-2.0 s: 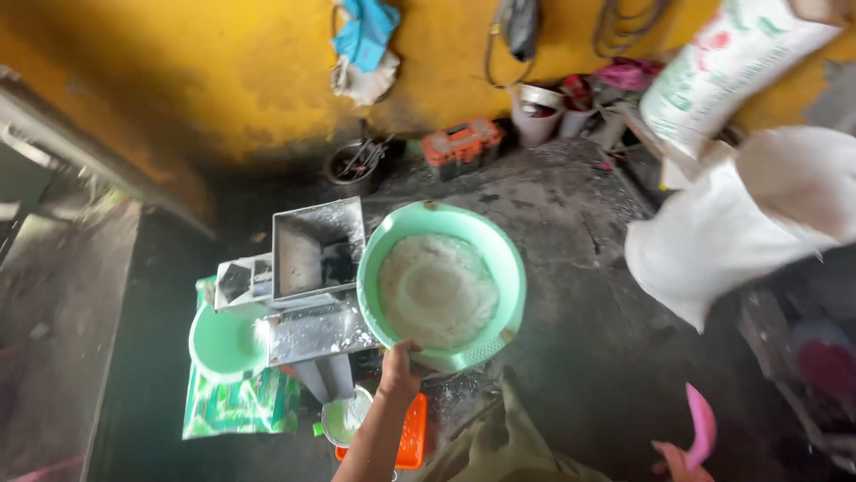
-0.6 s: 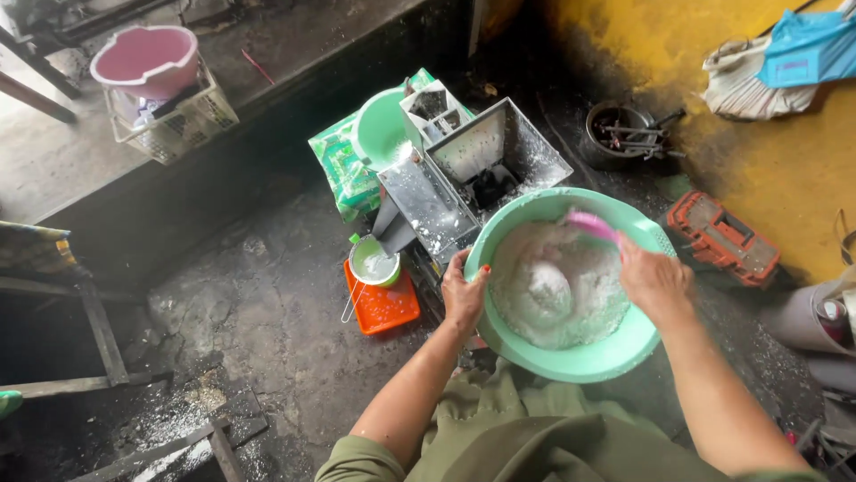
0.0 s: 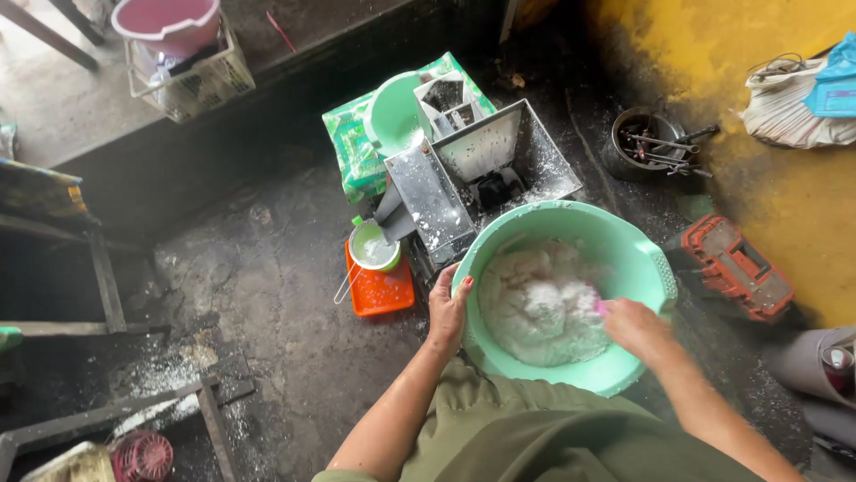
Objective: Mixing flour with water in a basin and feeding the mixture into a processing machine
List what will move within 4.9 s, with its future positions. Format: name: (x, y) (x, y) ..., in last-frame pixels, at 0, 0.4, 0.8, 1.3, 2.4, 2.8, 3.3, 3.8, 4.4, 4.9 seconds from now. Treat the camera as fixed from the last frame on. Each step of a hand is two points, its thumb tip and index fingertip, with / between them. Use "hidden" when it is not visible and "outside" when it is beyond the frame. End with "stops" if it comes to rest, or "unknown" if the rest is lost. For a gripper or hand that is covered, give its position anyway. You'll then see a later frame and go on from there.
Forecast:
pink plastic scoop: (599, 307) (579, 293) (570, 187) (591, 245) (530, 171) (540, 290) (570, 310) (589, 273) (550, 198) (602, 243)
left hand: (472, 277)/(466, 263) (469, 285)/(461, 272) (470, 288)/(463, 280) (466, 285)/(462, 291) (475, 301)/(472, 313) (476, 302)/(473, 314) (466, 308)/(464, 319) (460, 305)/(456, 316) (471, 304)/(466, 316) (476, 301)/(473, 312)
right hand: (615, 291)/(602, 307) (595, 302)/(585, 290) (586, 207)/(571, 199) (628, 265)/(598, 245) (578, 192)/(540, 172) (566, 290)/(553, 287) (579, 315)/(569, 310) (605, 283)/(595, 275) (603, 230)/(577, 205) (622, 254)/(634, 260)

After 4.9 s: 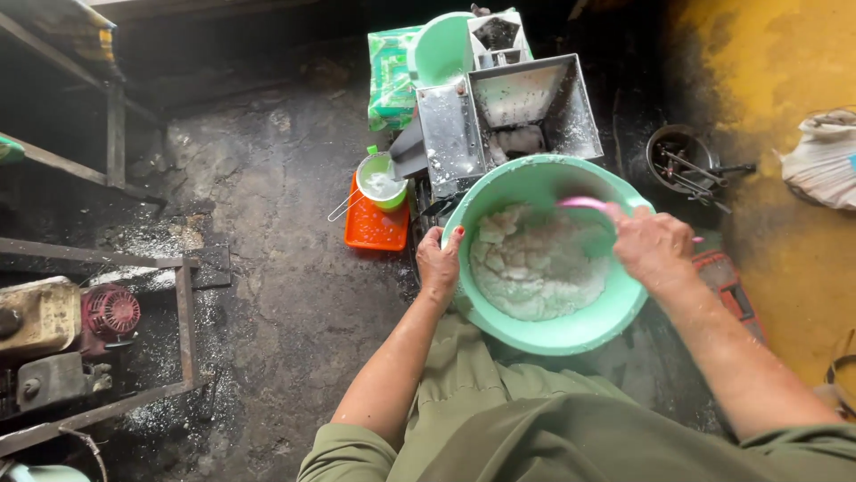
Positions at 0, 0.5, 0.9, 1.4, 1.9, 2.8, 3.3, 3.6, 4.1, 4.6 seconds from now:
pink plastic scoop: (599, 206) (615, 262) (548, 293) (590, 240) (557, 128) (560, 268) (545, 130) (561, 178) (596, 220) (545, 284)
left hand: (461, 228)/(454, 240) (459, 232)/(452, 245) (463, 236)/(457, 248) (449, 235)/(443, 246) (451, 239)/(446, 245) (468, 236)/(455, 239) (461, 240)/(449, 242) (456, 245)/(443, 249) (467, 239)/(448, 246) (451, 247)/(434, 254)
right hand: (614, 220)/(623, 232) (644, 276)/(645, 280) (552, 303)/(548, 294) (602, 257)/(596, 243) (580, 145)/(578, 138) (585, 283)/(567, 267) (592, 161)/(581, 145) (590, 203)/(582, 180) (599, 249)/(598, 254) (559, 297)/(549, 283)

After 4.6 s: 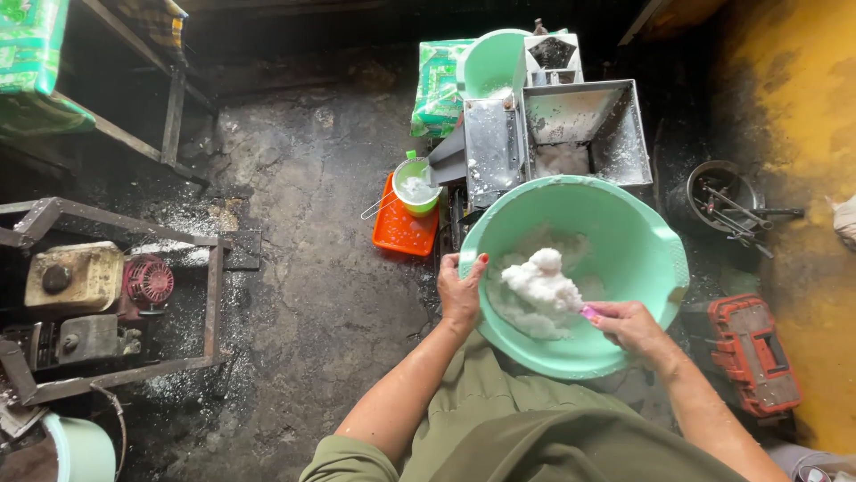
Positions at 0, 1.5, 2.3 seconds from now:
pink plastic scoop: (578, 305) (601, 258) (627, 291)
left hand: (489, 256)/(471, 262) (515, 285)/(495, 259) (506, 287)/(488, 260)
right hand: (592, 320)/(582, 305) (617, 277)/(615, 289) (661, 306)/(648, 301)

